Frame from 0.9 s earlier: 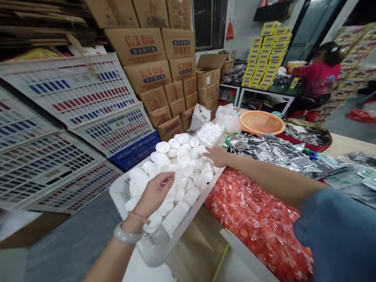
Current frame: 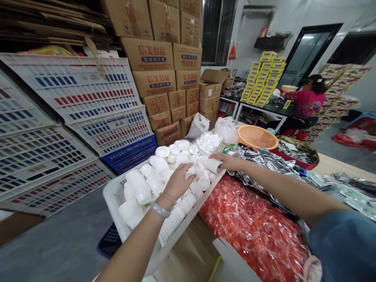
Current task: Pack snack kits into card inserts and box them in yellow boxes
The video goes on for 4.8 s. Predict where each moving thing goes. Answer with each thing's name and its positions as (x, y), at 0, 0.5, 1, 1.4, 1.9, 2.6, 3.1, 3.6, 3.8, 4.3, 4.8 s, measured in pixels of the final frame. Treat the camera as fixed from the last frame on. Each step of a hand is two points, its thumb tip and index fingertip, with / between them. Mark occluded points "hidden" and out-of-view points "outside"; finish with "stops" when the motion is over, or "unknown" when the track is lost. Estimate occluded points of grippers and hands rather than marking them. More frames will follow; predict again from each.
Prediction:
stack of small white cups: (211, 164) (250, 210) hidden hidden hidden hidden hidden hidden hidden hidden hidden
left hand: (194, 174)/(194, 164) (259, 239)/(242, 199) unknown
right hand: (217, 169)/(208, 159) (256, 212)/(235, 195) unknown

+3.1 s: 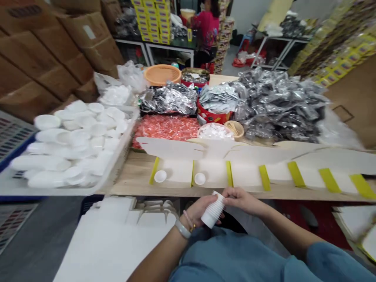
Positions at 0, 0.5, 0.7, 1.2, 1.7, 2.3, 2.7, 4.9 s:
stack of small white cups: (213, 210) (247, 207) (254, 210) (249, 202) (284, 202) (321, 191) (304, 187) (110, 94)
small white cup: hidden hidden hidden hidden (279, 173) (273, 177) stops
left hand: (218, 197)/(223, 203) (246, 190)/(249, 198) (252, 193)/(257, 201) (250, 189)/(249, 190) (280, 186)/(283, 194) (325, 183)/(315, 189) (301, 175)/(304, 185) (130, 99)/(128, 101)
right hand: (223, 204)/(224, 209) (256, 198)/(254, 201) (264, 197)/(261, 202) (254, 189)/(248, 185) (285, 176)/(283, 180) (327, 185)/(317, 190) (311, 180)/(308, 183) (240, 130)/(241, 133)

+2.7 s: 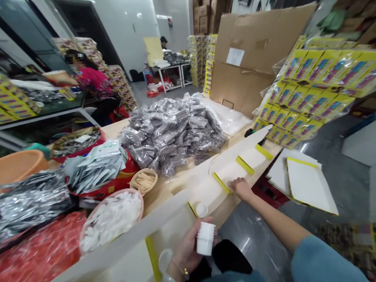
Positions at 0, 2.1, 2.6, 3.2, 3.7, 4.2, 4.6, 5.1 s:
stack of small white cups: (205, 239) outside hidden hidden hidden hidden hidden hidden
left hand: (202, 217)/(212, 223) outside (13, 275)/(21, 265) outside outside outside (15, 207)/(19, 208) outside
right hand: (230, 187)/(232, 190) (128, 201)/(133, 202) (119, 196)/(125, 196) (107, 227)/(110, 227) (103, 225)/(103, 229) (76, 177)/(85, 173) (104, 162)/(103, 153) (133, 185)/(139, 185)

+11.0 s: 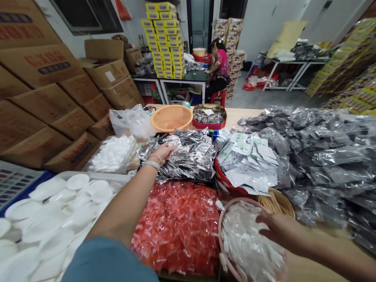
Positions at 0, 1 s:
left hand: (176, 147)/(173, 149) (192, 153)/(188, 155)
right hand: (263, 228)/(255, 223) (291, 191)/(290, 194)

